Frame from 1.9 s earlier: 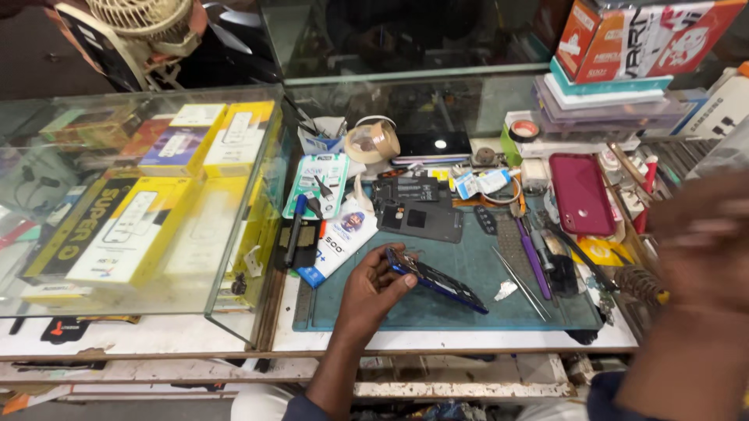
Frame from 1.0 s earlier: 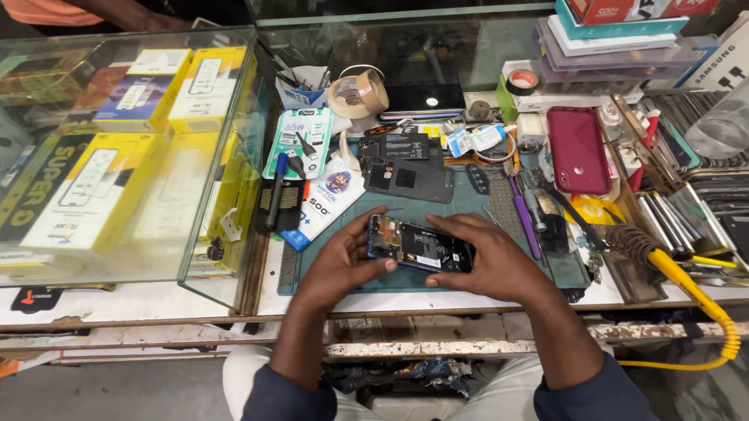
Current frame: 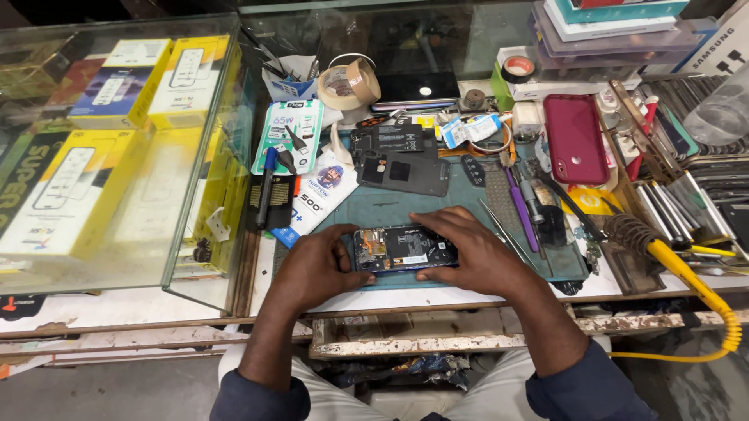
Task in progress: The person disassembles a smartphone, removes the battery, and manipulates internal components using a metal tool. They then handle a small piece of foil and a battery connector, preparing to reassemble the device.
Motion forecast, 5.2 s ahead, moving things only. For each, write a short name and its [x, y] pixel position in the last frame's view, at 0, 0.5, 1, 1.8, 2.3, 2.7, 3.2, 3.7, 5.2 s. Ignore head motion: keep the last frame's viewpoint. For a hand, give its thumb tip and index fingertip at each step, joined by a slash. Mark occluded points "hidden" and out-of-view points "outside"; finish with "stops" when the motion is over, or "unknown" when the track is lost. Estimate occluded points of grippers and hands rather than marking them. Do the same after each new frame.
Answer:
metal tweezers: [507, 235] [507, 235] [495, 216] [483, 222] [492, 204] [466, 241] [437, 260] [432, 262] [427, 258]
right hand: [422, 282]/[413, 214] [476, 237]/[480, 193] [489, 226]/[493, 204] [491, 227]/[494, 206] [514, 206]/[509, 197] [532, 226]/[468, 258] [436, 282]/[431, 269] [428, 288]/[425, 280] [423, 283]/[421, 276]

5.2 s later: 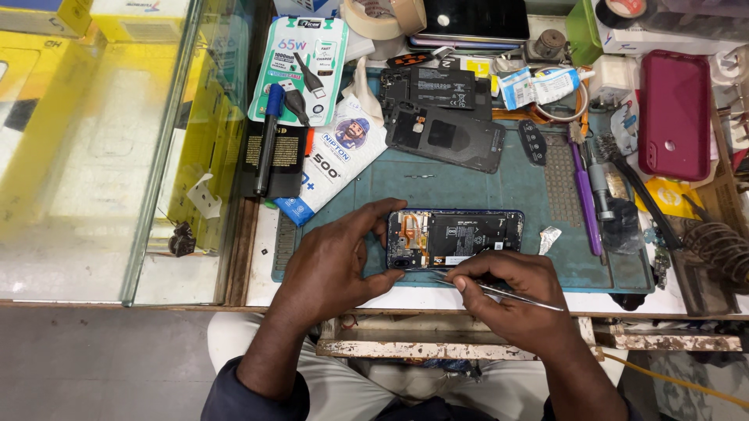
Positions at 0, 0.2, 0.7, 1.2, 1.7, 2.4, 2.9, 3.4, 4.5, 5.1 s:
metal tweezers: [503, 292] [500, 288] [497, 291] [495, 280] [503, 304] [506, 318] [501, 309] [576, 298] [679, 357] [725, 365]
right hand: [459, 284]/[456, 273] [459, 282]/[457, 272] [455, 284]/[453, 275] [456, 277]/[456, 270] [464, 282]/[461, 274] [461, 288]/[459, 274] [457, 287]/[465, 269] [525, 267]/[533, 258] [590, 260]/[568, 233] [596, 274]/[606, 255]

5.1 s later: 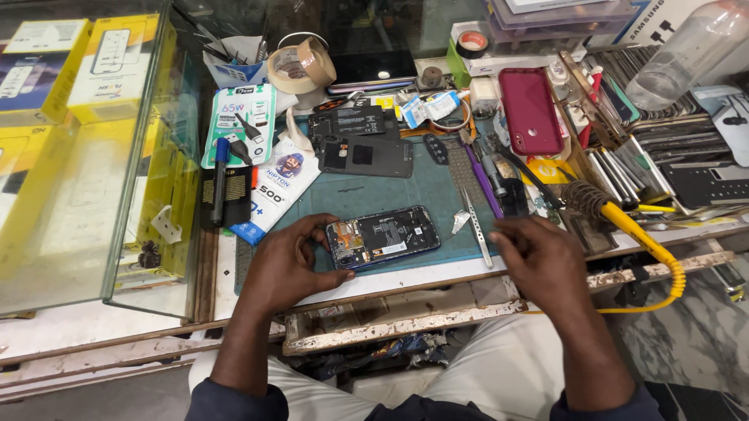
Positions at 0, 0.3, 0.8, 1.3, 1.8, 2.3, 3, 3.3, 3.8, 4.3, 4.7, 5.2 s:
opened blue smartphone: [383, 237] [384, 235] [384, 229] [379, 230] [377, 233] [383, 231] [377, 225] [378, 222] [370, 217] [368, 214] stops
metal tweezers: [477, 228] [477, 228] hidden hidden hidden [457, 223] [478, 212] stops
small piece of silver foil: [460, 221] [457, 231] [433, 214] [399, 252] [401, 257] [483, 244] [419, 243] [415, 231] [407, 213] [389, 211] [390, 210] [382, 226]
left hand: [347, 280]/[335, 221] [348, 273]/[333, 225] [347, 261]/[336, 232] [345, 265]/[331, 234] [345, 270]/[331, 234] [347, 269]/[331, 232] [344, 248]/[335, 232] [337, 235]/[331, 226] [347, 233]/[333, 206] [351, 222]/[346, 206] stops
right hand: [493, 237]/[497, 221] [463, 235]/[458, 224] [445, 218]/[447, 211] [384, 254]/[385, 244] [389, 254]/[390, 247] [467, 244]/[467, 239] [407, 248]/[401, 236] [401, 236]/[395, 226] [389, 222]/[390, 213] [369, 214]/[369, 205] [369, 213]/[370, 205] [368, 226]/[362, 211]

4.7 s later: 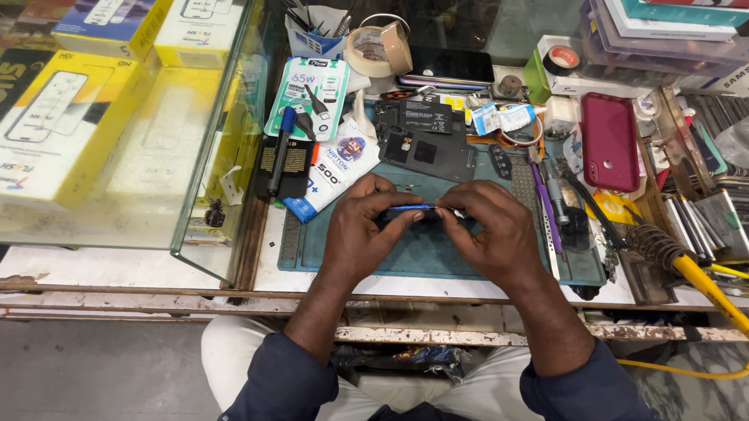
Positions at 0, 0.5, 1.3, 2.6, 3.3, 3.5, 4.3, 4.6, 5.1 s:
small piece of silver foil: [458, 214] [447, 228] [441, 237] [447, 218] [442, 232] [441, 236] [457, 217] [458, 215] [455, 210]
left hand: [419, 218]/[418, 200] [419, 216]/[418, 203] [417, 214]/[417, 202] [418, 213]/[418, 200] [418, 212]/[418, 200] [418, 213]/[416, 200] [421, 233]/[418, 218] stops
right hand: [441, 213]/[445, 205] [438, 226]/[437, 210] [434, 228]/[434, 214] [439, 225]/[439, 208] [435, 227]/[435, 213] [434, 225]/[435, 213] [441, 227]/[442, 217] stops

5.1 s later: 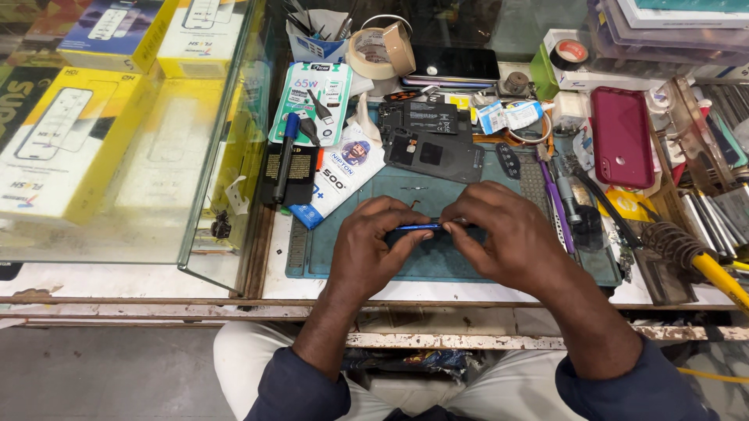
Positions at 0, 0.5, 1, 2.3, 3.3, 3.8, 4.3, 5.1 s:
opened blue smartphone: [442, 227] [442, 232] [447, 235] [454, 242] stops
small piece of silver foil: [462, 212] [459, 207] [460, 208] [488, 272] hidden hidden [464, 278] [461, 278]
left hand: [428, 237]/[424, 222] [430, 239]/[425, 225] [430, 242]/[425, 229] [416, 276]/[416, 266] [417, 278]/[405, 206] stops
right hand: [450, 231]/[449, 220] [444, 227]/[442, 220] [446, 230]/[441, 224] [469, 269]/[471, 261] [453, 284]/[446, 270] stops

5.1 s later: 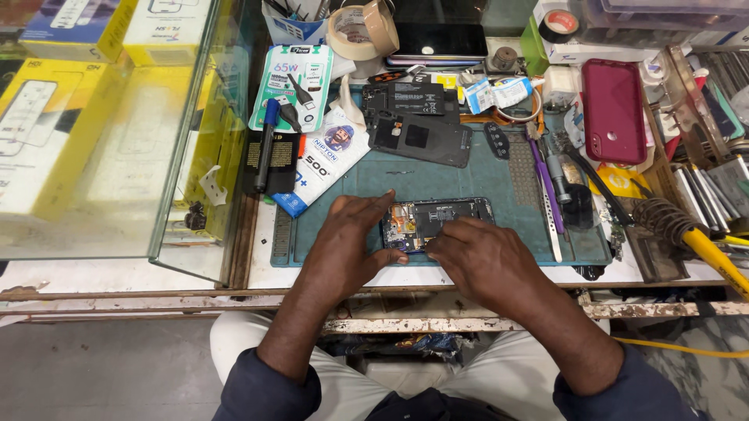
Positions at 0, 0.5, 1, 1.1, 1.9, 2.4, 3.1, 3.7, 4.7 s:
left hand: [402, 263]/[391, 191] [398, 263]/[390, 191] [397, 263]/[388, 191] [396, 263]/[389, 191] [396, 262]/[389, 192] [397, 263]/[390, 192] [395, 270]/[389, 194] [399, 271]/[399, 196] [410, 246]/[384, 169]
right hand: [437, 260]/[437, 250] [432, 259]/[436, 251] [434, 261]/[434, 250] [434, 263]/[431, 250] [431, 265]/[423, 253] [430, 264]/[423, 253] [462, 249]/[463, 238] [492, 248]/[492, 239] [496, 246]/[496, 236]

